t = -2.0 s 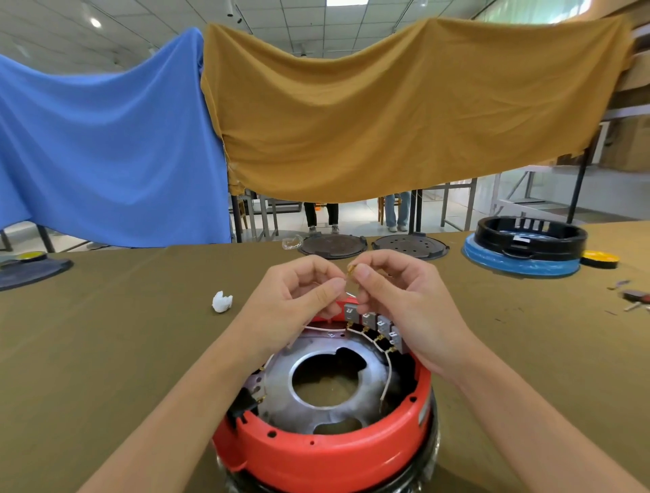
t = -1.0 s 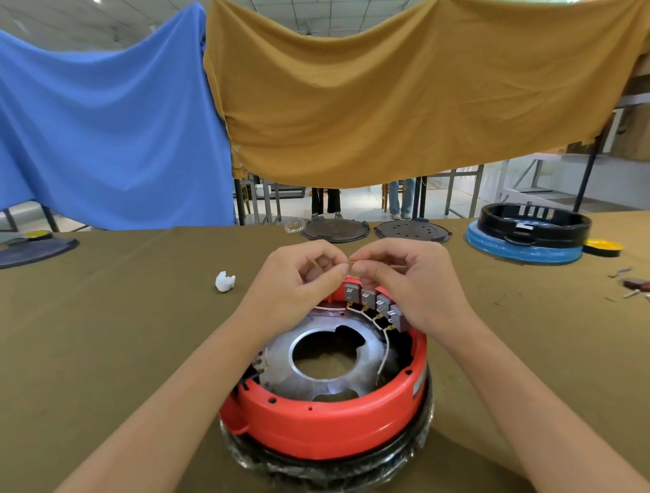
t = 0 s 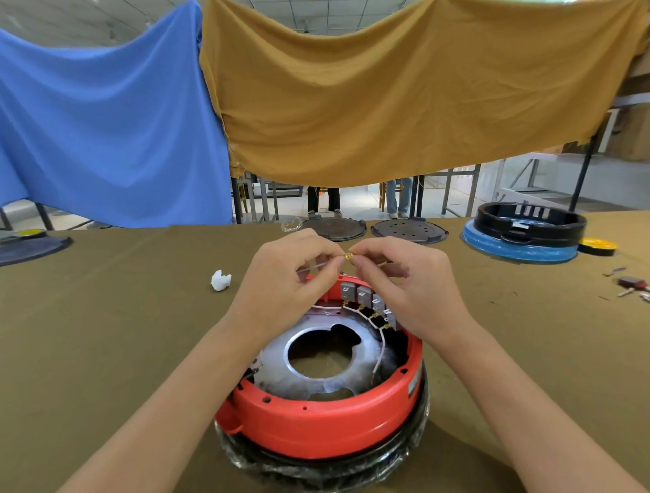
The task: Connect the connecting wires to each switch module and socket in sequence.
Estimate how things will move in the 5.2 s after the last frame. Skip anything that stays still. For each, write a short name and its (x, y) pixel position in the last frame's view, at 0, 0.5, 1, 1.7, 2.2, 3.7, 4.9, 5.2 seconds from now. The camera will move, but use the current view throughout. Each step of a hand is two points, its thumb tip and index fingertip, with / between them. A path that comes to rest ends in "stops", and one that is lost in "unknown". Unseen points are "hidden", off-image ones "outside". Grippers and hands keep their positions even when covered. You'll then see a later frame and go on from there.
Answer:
round red appliance housing with black base: (320, 376) (320, 376) (320, 376) (320, 376) (320, 376) (279, 398) stops
long white wire with brass connector: (315, 266) (316, 273) (313, 275) (309, 277) (310, 280) (310, 368) hidden hidden
left hand: (337, 258)/(347, 258) (337, 266)/(346, 271) (337, 272)/(344, 276) (334, 275)/(340, 278) (334, 277)/(341, 283) (343, 349)/(347, 355) (354, 353)/(355, 347) (352, 348)/(354, 357)
right hand: (360, 256)/(350, 248) (349, 270)/(341, 265) (351, 275)/(344, 281) (346, 275)/(339, 275) (351, 274)/(354, 290) (344, 298)/(328, 295) stops

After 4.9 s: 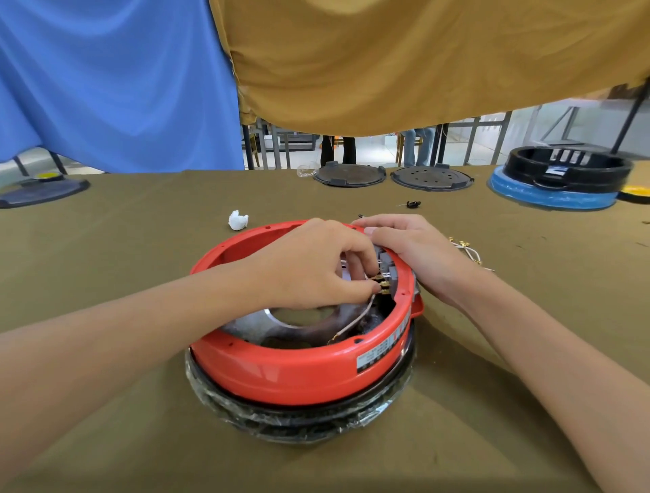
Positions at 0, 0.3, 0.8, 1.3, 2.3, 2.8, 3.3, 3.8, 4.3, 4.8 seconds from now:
round red appliance housing with black base: (303, 321) (303, 323) (301, 323) (314, 319) (323, 323) (325, 324) (331, 324) (335, 328) stops
short white wire with brass ring terminal: hidden hidden hidden hidden hidden (455, 209) (407, 200) (374, 205) (365, 203) (337, 211)
left hand: (378, 282)/(379, 277) (376, 278)/(378, 286) (377, 281)/(374, 283) (267, 236)/(274, 248) (269, 237)/(289, 223) (270, 235)/(293, 223) (272, 246)/(300, 238) (277, 245)/(301, 237) (360, 204)/(359, 199) (354, 212)/(358, 216)
right hand: (367, 232)/(348, 230) (368, 234)/(349, 231) (368, 232)/(348, 229) (370, 222)/(361, 218) (460, 255)/(469, 258) (452, 201)/(447, 208) (406, 189)/(398, 184) (382, 202)/(388, 196) (369, 210)/(371, 202) (368, 215)/(366, 203)

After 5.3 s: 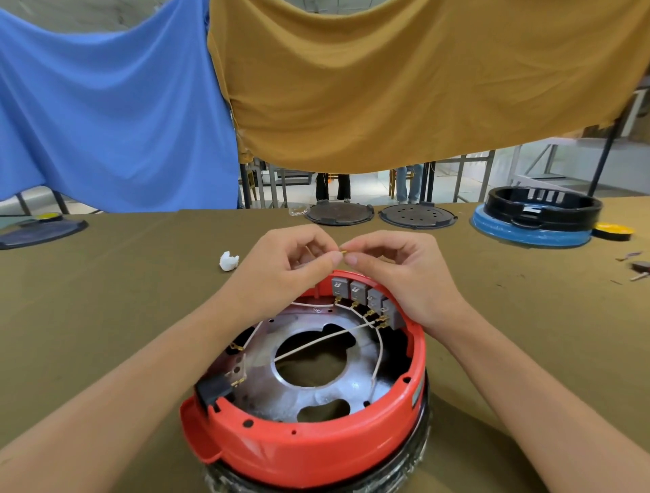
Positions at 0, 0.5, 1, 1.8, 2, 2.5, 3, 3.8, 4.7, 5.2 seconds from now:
round red appliance housing with black base: (311, 380) (311, 380) (311, 380) (311, 380) (307, 386) (302, 403) stops
short white wire with brass ring terminal: (317, 258) (314, 262) (316, 260) (318, 284) (321, 298) hidden hidden hidden hidden hidden
left hand: (340, 254)/(342, 261) (336, 257)/(336, 258) (333, 257)/(338, 259) (342, 285)/(340, 290) (341, 302)/(340, 311) (361, 325)/(360, 336) (364, 325)/(360, 336) (364, 324)/(359, 334) (368, 323)/(359, 334) (374, 320)/(370, 336)
right hand: (346, 259)/(344, 247) (345, 256)/(343, 253) (344, 260)/(343, 249) (359, 255)/(345, 248) (360, 282)/(342, 272) (356, 280)/(355, 289) stops

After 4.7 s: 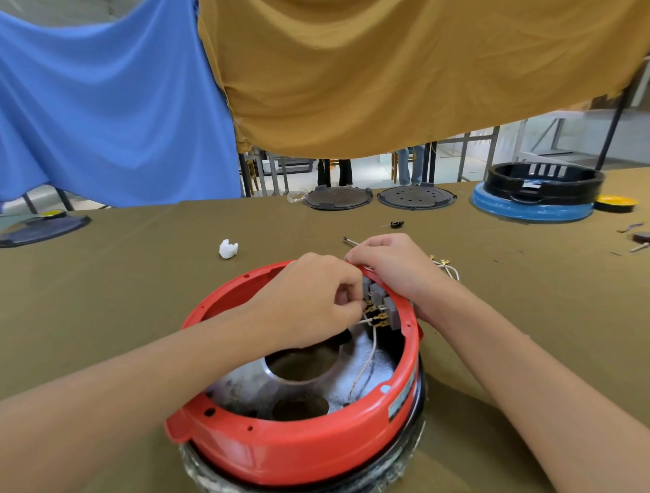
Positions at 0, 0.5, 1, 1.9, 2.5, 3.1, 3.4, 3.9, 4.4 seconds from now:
round red appliance housing with black base: (299, 376) (300, 375) (299, 374) (299, 373) (294, 371) (307, 366) stops
left hand: (362, 301)/(352, 311) (367, 298)/(363, 313) (362, 303)/(362, 310) (359, 301)/(360, 311) (333, 277)/(325, 282) (265, 272)/(277, 284) (266, 272)/(278, 283) (266, 272)/(278, 283) (293, 285)/(290, 277)
right hand: (348, 262)/(346, 269) (351, 263)/(346, 268) (352, 262)/(349, 269) (340, 249)/(328, 258) (353, 229)/(343, 254) (338, 274)/(328, 271) (339, 310)/(333, 319) (342, 315)/(335, 321) (341, 311)/(329, 318)

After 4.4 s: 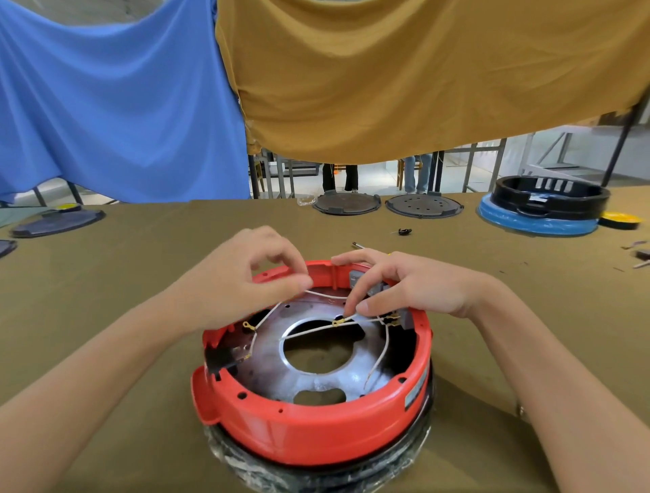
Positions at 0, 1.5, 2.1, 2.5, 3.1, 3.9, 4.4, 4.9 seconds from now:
round red appliance housing with black base: (318, 364) (317, 368) (318, 368) (318, 368) (304, 363) (325, 345) (326, 345) (354, 350)
short white wire with brass ring terminal: (352, 316) (358, 314) (359, 315) (378, 303) stops
white wire with brass terminals: hidden hidden hidden hidden hidden (437, 253) (380, 210) (347, 219)
left hand: (311, 285)/(306, 277) (275, 272)/(301, 268) (277, 272)/(303, 267) (277, 272)/(303, 265) (282, 284)/(299, 256) (272, 271)/(288, 247) (270, 277)/(292, 250) (302, 260)/(304, 248)
right hand: (353, 313)/(343, 319) (369, 314)/(369, 311) (375, 319)/(379, 320) (367, 302)/(372, 307) (459, 252)/(454, 251) (443, 256)/(443, 261) (396, 230)/(405, 240) (376, 233)/(371, 235)

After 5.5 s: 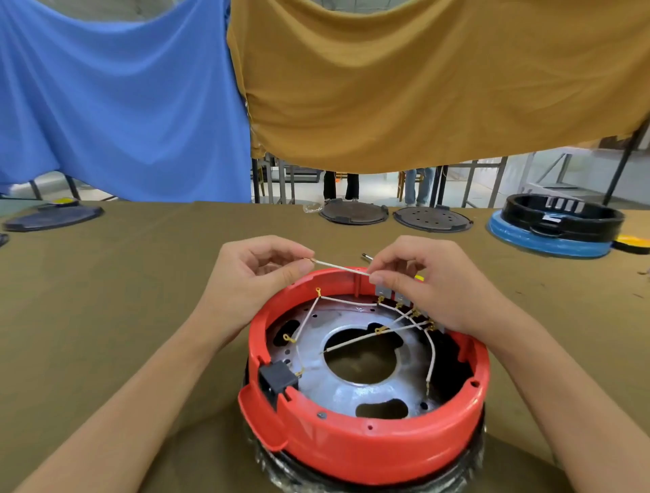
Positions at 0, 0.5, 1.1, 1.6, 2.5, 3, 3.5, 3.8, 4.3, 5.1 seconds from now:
round red appliance housing with black base: (367, 378) (367, 378) (367, 378) (367, 378) (367, 378) (367, 378) (368, 371) (367, 369) (363, 351) (374, 348)
white wire with brass terminals: (347, 268) (348, 268) (350, 272) (352, 270) (338, 259) (341, 264) (351, 259) (362, 258) (351, 294) (308, 299)
left hand: (311, 267)/(311, 257) (308, 269)/(311, 259) (312, 277)/(316, 275) (309, 277)/(312, 270) (307, 264)/(310, 271) (303, 269)/(310, 259) (306, 269)/(295, 266) (281, 306)/(299, 280) (287, 290)/(300, 276) (302, 275)/(319, 270)
right hand: (371, 276)/(368, 274) (372, 276)/(373, 275) (373, 274)/(375, 272) (365, 279)/(362, 275) (316, 261)/(311, 263) (318, 263)/(316, 265) (321, 262)/(326, 270) (336, 257)/(335, 258) (322, 290)/(322, 298) (310, 294)/(312, 304)

